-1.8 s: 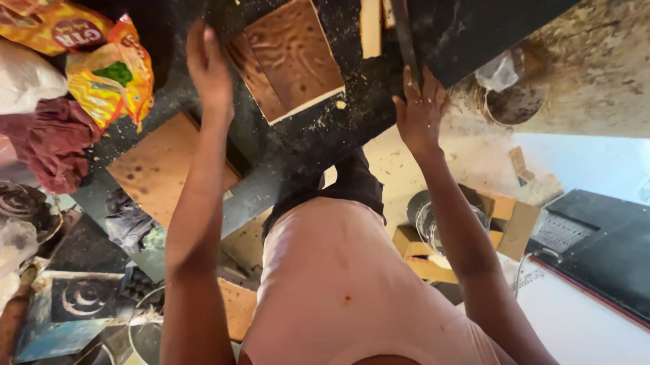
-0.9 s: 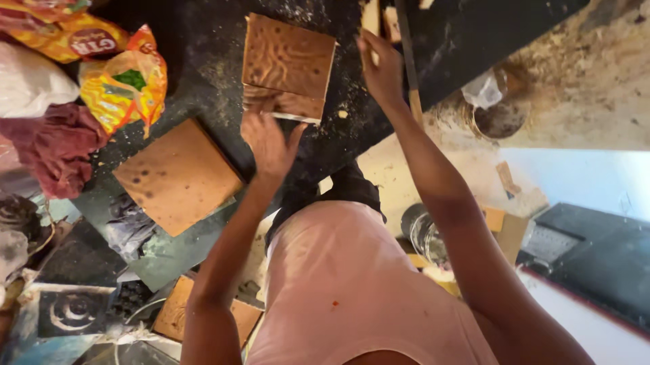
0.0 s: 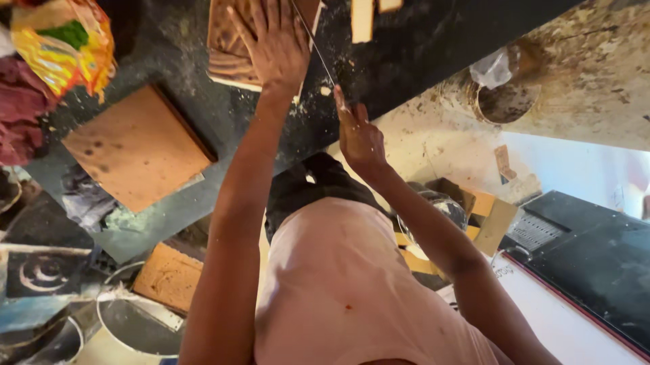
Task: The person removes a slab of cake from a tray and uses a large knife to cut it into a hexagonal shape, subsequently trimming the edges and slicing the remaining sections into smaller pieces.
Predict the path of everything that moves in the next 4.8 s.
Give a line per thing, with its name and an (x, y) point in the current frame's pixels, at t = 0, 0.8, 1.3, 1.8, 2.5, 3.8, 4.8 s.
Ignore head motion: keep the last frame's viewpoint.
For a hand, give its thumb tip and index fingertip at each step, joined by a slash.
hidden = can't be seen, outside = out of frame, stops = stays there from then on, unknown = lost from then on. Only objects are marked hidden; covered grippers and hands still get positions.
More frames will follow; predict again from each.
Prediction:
brown-topped layered cake slab: (260, 39) (257, 36) (253, 29) (244, 41) (258, 40) (255, 33) (247, 23)
long knife with wooden handle: (324, 63) (320, 52) (326, 50) outside (373, 20) (330, 49) (362, 37)
left hand: (296, 20)/outside (294, 14)/outside (294, 12)/outside (209, 75)/(189, 66) (227, 20)/(196, 4) outside outside
right hand: (347, 122)/(341, 88) (343, 107)/(334, 74) (349, 113)/(346, 85) (361, 77)/(359, 50) (313, 53)/(310, 41) (370, 108)/(351, 72) (402, 98)/(389, 66)

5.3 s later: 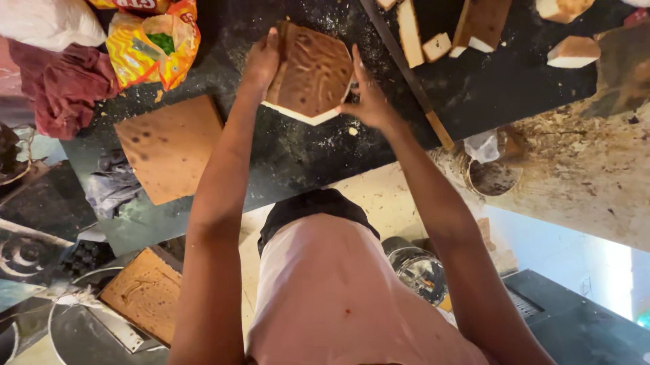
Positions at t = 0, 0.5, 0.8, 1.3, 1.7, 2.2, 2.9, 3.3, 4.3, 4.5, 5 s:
brown-topped layered cake slab: (308, 73) (311, 93) (290, 84) (285, 87) (284, 87) (281, 87) (273, 90) (267, 101) (273, 81) (274, 87) (274, 87)
long knife with wooden handle: (406, 73) (406, 73) (390, 79) (336, 103) (334, 107) (327, 89) (364, 98) (361, 76) (377, 87) (344, 106) (330, 99)
cake corner offcut: hidden hidden hidden hidden hidden (321, 55) (328, 44) (316, 44) stops
left hand: (273, 29)/(278, 37) (335, 57)/(328, 52) (322, 71)/(314, 42) (312, 65)/(302, 44) (312, 67)/(302, 44) (311, 65)/(302, 43) (260, 111)/(245, 99) (249, 134)/(260, 123) (319, 90)/(288, 56) (310, 69)/(290, 45) (305, 65)/(293, 49)
right hand: (333, 111)/(357, 48) (342, 135)/(386, 107) (406, 127)/(408, 96) (352, 161)/(352, 132) (349, 162)/(348, 135) (345, 148)/(343, 119) (378, 155)/(385, 130) (283, 57)/(282, 57) (383, 123)/(382, 110) (362, 148)/(356, 120) (362, 149)/(348, 122)

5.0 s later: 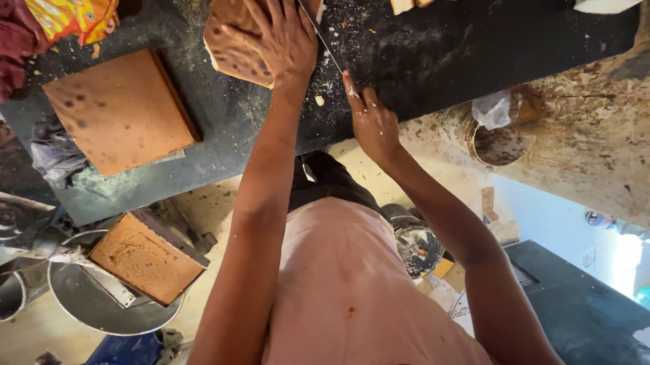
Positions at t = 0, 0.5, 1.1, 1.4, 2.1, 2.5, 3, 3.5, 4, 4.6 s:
brown-topped layered cake slab: (262, 36) (260, 31) (245, 37) (245, 48) (291, 46) (299, 48) (291, 56) (281, 72) (270, 70) (261, 67)
long knife with wooden handle: (329, 51) (333, 42) (361, 57) (305, 40) (377, 73) (358, 79) (384, 56) (254, 13) (345, 54) (331, 68)
cake corner offcut: (317, 8) (317, 8) outside outside stops
left hand: (299, 8)/outside (298, 4)/outside (217, 39)/(197, 20) (189, 40)/(189, 28) (336, 44)/(307, 3) (338, 34)/outside (321, 61)/(282, 34) (270, 110)/(285, 98) (260, 43)/(212, 36) (293, 30)/(262, 9)
right hand: (366, 111)/(351, 79) (362, 95)/(348, 61) (387, 119)/(383, 93) (312, 71)/(307, 74) (384, 136)/(391, 108) (385, 147)/(376, 115) (400, 96)/(401, 87) (261, 20)/(257, 2) (356, 96)/(355, 82) (383, 112)/(354, 85)

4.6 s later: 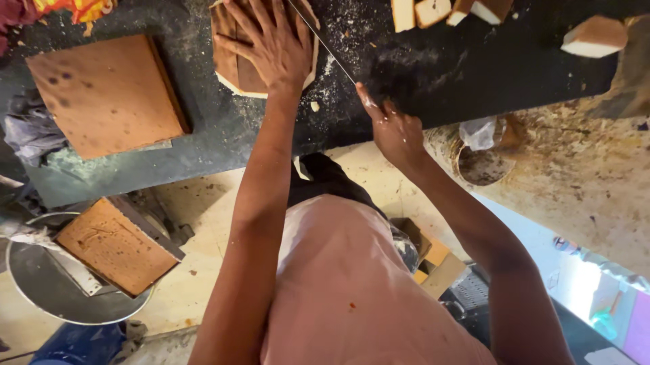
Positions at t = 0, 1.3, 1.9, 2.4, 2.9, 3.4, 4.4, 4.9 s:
brown-topped layered cake slab: (264, 46) (267, 38) (262, 32) (263, 39) (271, 45) (276, 46) (278, 45) (272, 47)
long knife with wooden handle: (333, 57) (313, 29) (328, 44) (309, 32) (347, 88) (311, 63) (339, 79) (314, 48)
thin cake trimming: hidden hidden hidden hidden hidden (320, 49) (349, 40) (363, 10)
left hand: (299, 14)/outside (227, 17)/(212, 5) (288, 0)/outside (293, 8)/outside (295, 13)/outside (297, 16)/outside (301, 14)/outside (289, 11)/outside
right hand: (378, 107)/(354, 75) (318, 56)/(313, 48) (342, 106)/(338, 76) (336, 104)/(334, 70) (363, 149)/(367, 119) (341, 140)/(341, 103) (356, 142)/(361, 111) (361, 111)/(352, 78)

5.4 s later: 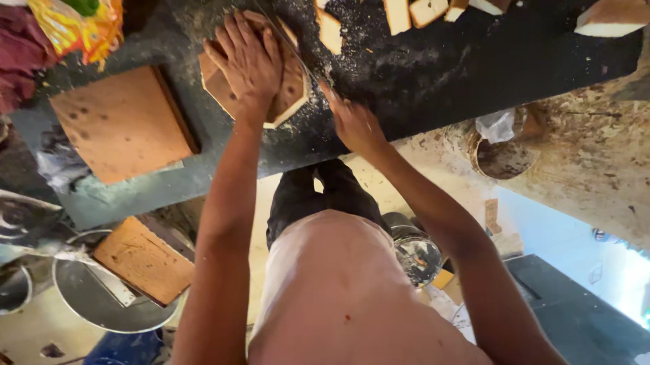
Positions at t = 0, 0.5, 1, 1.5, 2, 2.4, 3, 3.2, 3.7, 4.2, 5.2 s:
brown-topped layered cake slab: (254, 71) (258, 67) (258, 65) (256, 60) (237, 66) (251, 72) (282, 58) (288, 57) (295, 60) (293, 60) (286, 62)
long knife with wooden handle: (300, 59) (332, 77) (291, 57) (287, 43) (334, 24) (337, 19) (382, 37) (392, 50) (335, 72) (334, 87) (371, 40)
thin cake trimming: (329, 31) (329, 31) (329, 31) (329, 31) (329, 31) (329, 31) (329, 31) (329, 31) (329, 31) (329, 31) (385, 9)
left hand: (267, 33)/(235, 13) (269, 31)/(234, 8) (267, 31)/(235, 7) (268, 29)/(237, 8) (191, 73)/(166, 62) (250, 115)/(271, 101) (270, 76)/(236, 58) (320, 41)/(310, 6) (329, 47)/(321, 21) (329, 49)/(325, 26) (274, 94)/(253, 78)
right hand: (339, 114)/(327, 85) (362, 117)/(352, 89) (354, 122)/(336, 89) (344, 106)/(326, 70) (350, 88)/(347, 58) (225, 24)/(226, 25) (372, 69)/(385, 43) (406, 92)/(411, 61) (339, 153)/(347, 113) (332, 160)/(343, 122) (370, 87)/(371, 62)

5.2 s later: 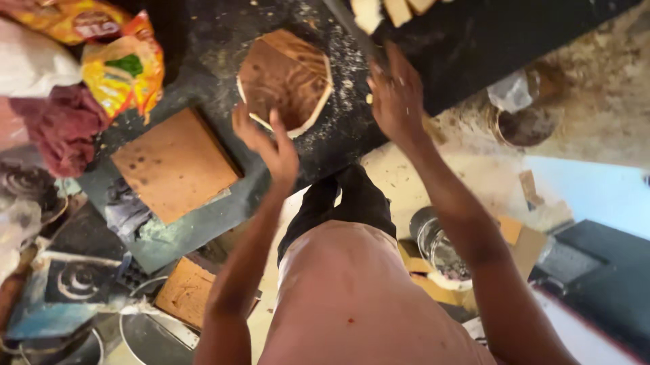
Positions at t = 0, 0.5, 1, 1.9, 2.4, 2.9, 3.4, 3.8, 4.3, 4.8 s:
brown-topped layered cake slab: (284, 81) (278, 77) (262, 78) (271, 73) (266, 70) (261, 71) (259, 79) (282, 83) (299, 88) (289, 89)
long knife with wooden handle: (364, 43) (389, 50) (368, 53) (314, 58) (325, 49) (342, 84) (361, 90) stops
small pale cake trimming: hidden hidden hidden (303, 40) (303, 40) (305, 37) (292, 32) stops
left hand: (278, 113)/(257, 102) (234, 87)/(232, 87) (319, 79)/(265, 43) (299, 48)/(278, 28) (290, 46)/(274, 29) (287, 48)/(272, 29) (214, 77)/(210, 68) (269, 133)/(262, 123) (288, 37)/(290, 37) (243, 86)/(239, 70)
right hand: (370, 88)/(366, 64) (319, 70)/(317, 56) (398, 97)/(395, 68) (373, 122)/(350, 96) (376, 111)/(351, 82) (398, 135)/(380, 111) (306, 91)/(314, 62) (314, 24)/(297, 12) (316, 128)/(341, 108) (319, 83)/(332, 53)

